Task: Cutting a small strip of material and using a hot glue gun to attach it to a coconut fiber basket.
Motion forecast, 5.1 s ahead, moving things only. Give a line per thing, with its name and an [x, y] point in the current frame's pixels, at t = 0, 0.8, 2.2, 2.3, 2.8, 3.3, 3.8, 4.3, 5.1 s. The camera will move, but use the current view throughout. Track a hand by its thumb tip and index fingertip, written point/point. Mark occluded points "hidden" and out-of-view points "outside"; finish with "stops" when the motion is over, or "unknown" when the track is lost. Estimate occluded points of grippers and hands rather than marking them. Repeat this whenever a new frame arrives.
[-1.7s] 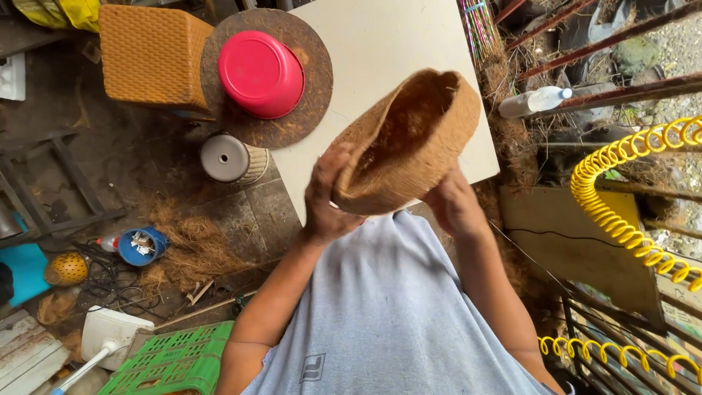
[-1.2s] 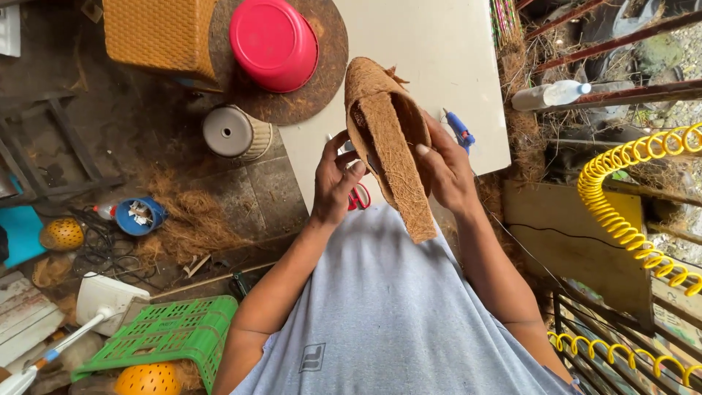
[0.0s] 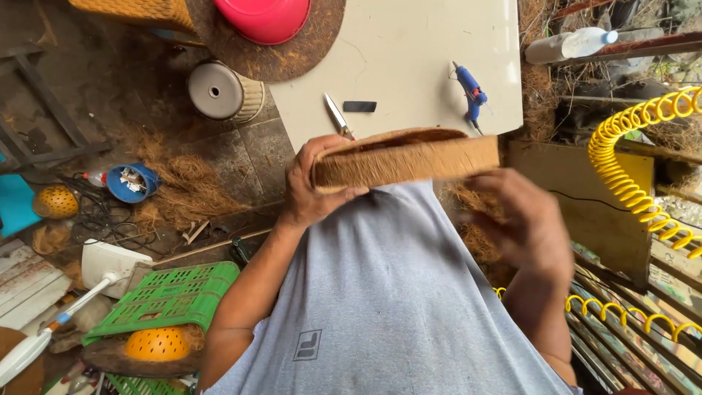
coconut fiber basket with handle: [395, 160] [419, 191] [416, 161] [413, 164] [413, 166] [427, 171] [417, 172] [417, 174] [413, 155]
left hand: [366, 190]/[337, 138] [367, 242]/[365, 238] [388, 193]/[351, 104] [388, 189]/[347, 106] [387, 191]/[350, 114] [388, 228]/[367, 169] [378, 207]/[384, 201] [384, 245]/[364, 180] [371, 204]/[333, 150]
right hand: [460, 221]/[462, 189] [455, 219]/[453, 208] [440, 159]/[448, 136] [438, 161]/[447, 136] [435, 164]/[445, 138] [442, 207]/[442, 172] [439, 208]/[431, 196] [423, 206]/[421, 190] [445, 214]/[455, 202]

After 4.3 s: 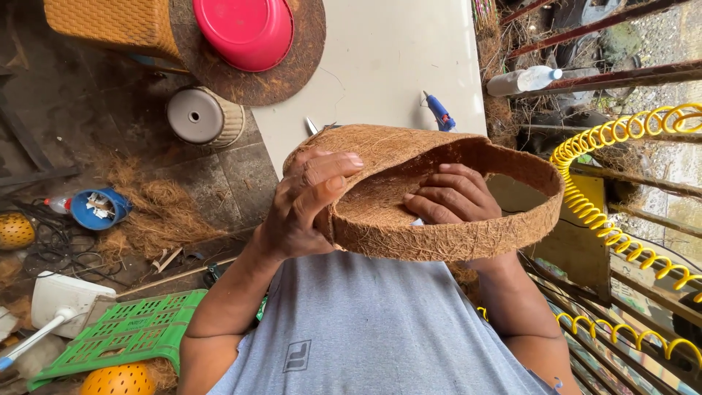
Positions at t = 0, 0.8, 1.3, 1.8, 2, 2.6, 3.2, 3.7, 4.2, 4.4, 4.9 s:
coconut fiber basket with handle: [400, 181] [396, 165] [360, 116] [380, 124] [401, 154] [383, 158] [373, 166] [377, 167] [382, 159] [384, 151] [336, 149]
left hand: [370, 249]/[353, 185] [357, 211]/[324, 157] [364, 207]/[375, 227] [370, 220]/[354, 166] [361, 173]/[329, 65] [339, 170]/[340, 120] [345, 172]/[325, 121] [346, 166]/[330, 131] [346, 188]/[324, 117] [352, 189]/[328, 124] [313, 185]/[289, 124]
right hand: [406, 212]/[404, 197] [426, 220]/[435, 209] [434, 178]/[419, 125] [435, 142]/[432, 105] [436, 145]/[421, 119] [515, 153]/[471, 94] [422, 162]/[439, 110] [424, 153]/[444, 111] [428, 164]/[453, 115] [433, 173]/[456, 119] [467, 144]/[471, 132]

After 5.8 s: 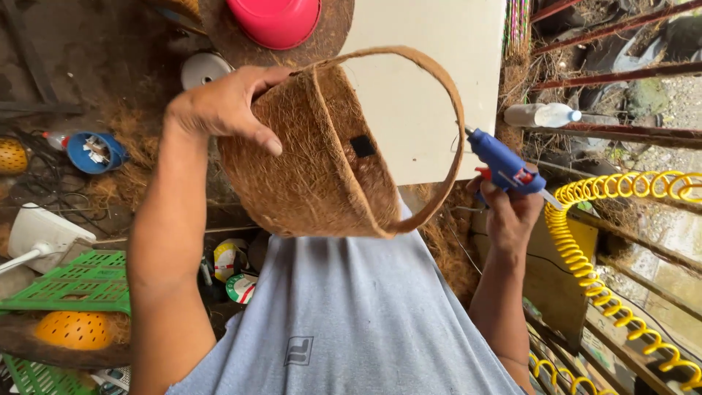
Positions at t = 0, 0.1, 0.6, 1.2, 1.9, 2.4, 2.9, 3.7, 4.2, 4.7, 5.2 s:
coconut fiber basket with handle: [318, 154] [311, 162] [294, 173] [287, 170] [384, 111] [380, 100] [380, 100] [380, 100] [377, 100] [396, 107] [350, 107]
blue hot glue gun: [505, 167] [491, 183] [522, 228] [510, 248] [560, 193] [538, 171] [517, 165] [503, 166] [491, 180] [540, 219] [460, 271]
left hand: [277, 151]/[311, 82] [282, 150]/[320, 93] [279, 152]/[315, 120] [266, 155]/[297, 113] [384, 93]/[390, 53] [490, 193]/[502, 150] [467, 191]/[469, 134] [379, 148]/[368, 158] [395, 133]/[379, 139] [366, 134]/[363, 129] [306, 115]/[311, 97]
right hand: [488, 180]/[500, 164] [481, 203]/[499, 171] [505, 247]/[532, 222] [496, 271]/[523, 240] [546, 203]/[538, 188] [525, 181]/[517, 164] [502, 179]/[516, 152] [501, 177]/[496, 173] [497, 192]/[499, 179] [512, 226]/[528, 216] [442, 278]/[448, 265]

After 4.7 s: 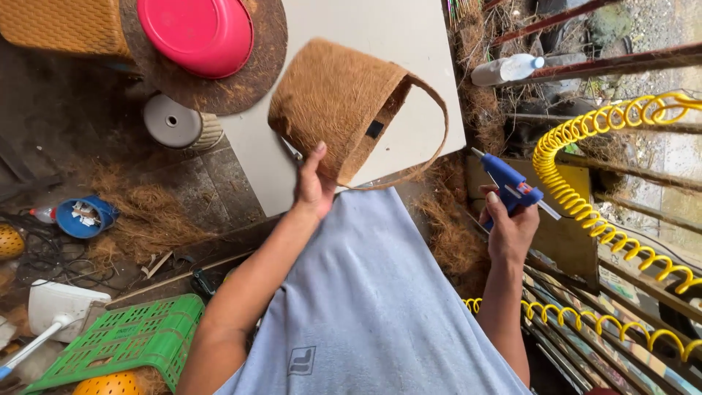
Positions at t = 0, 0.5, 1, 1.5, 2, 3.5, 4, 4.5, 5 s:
coconut fiber basket with handle: [342, 110] [284, 130] [238, 180] [248, 176] [256, 173] [244, 171] [244, 171] [248, 170] [250, 170]
blue hot glue gun: [509, 184] [444, 253] [333, 240] [348, 228] [347, 220] [343, 211] [343, 211] [339, 215] [337, 216]
left hand: [325, 141]/[324, 135] [251, 144]/[256, 122] [230, 177]/[233, 149] [239, 176]/[242, 146] [243, 172]/[247, 141] [234, 160]/[238, 138] stops
right hand: [488, 195]/[502, 182] [422, 269]/[425, 254] [324, 254]/[339, 247] [337, 246]/[351, 235] [337, 232]/[351, 225] [332, 222]/[349, 229] [332, 223]/[348, 228] [330, 229]/[346, 230] [329, 229]/[345, 230]

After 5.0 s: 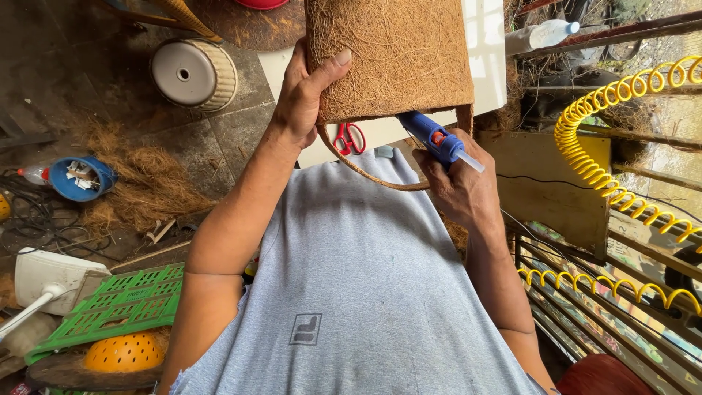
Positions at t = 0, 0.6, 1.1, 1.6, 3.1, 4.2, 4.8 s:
right hand: [421, 152]/[438, 153] [423, 154]/[442, 157] [422, 153]/[444, 159] [425, 154]/[444, 156] [430, 149]/[450, 154] stops

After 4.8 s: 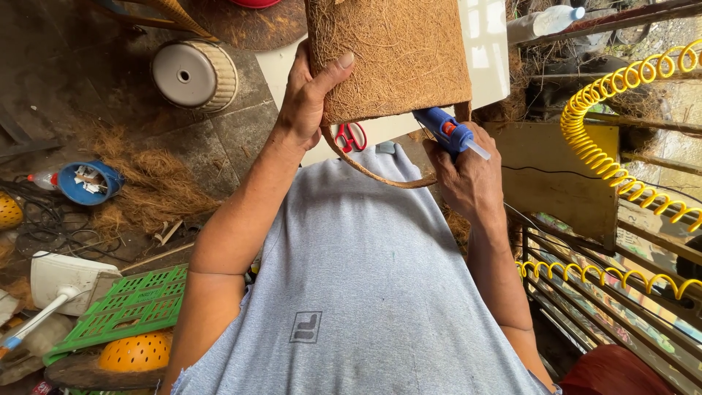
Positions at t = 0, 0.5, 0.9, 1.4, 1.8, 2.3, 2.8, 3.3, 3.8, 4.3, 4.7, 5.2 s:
right hand: [433, 143]/[455, 149] [430, 142]/[450, 148] [427, 142]/[447, 147] [421, 144]/[440, 147] [423, 144]/[441, 150] [431, 145]/[449, 152] [425, 144]/[443, 149] [427, 147]/[447, 154] [432, 150]/[452, 157] stops

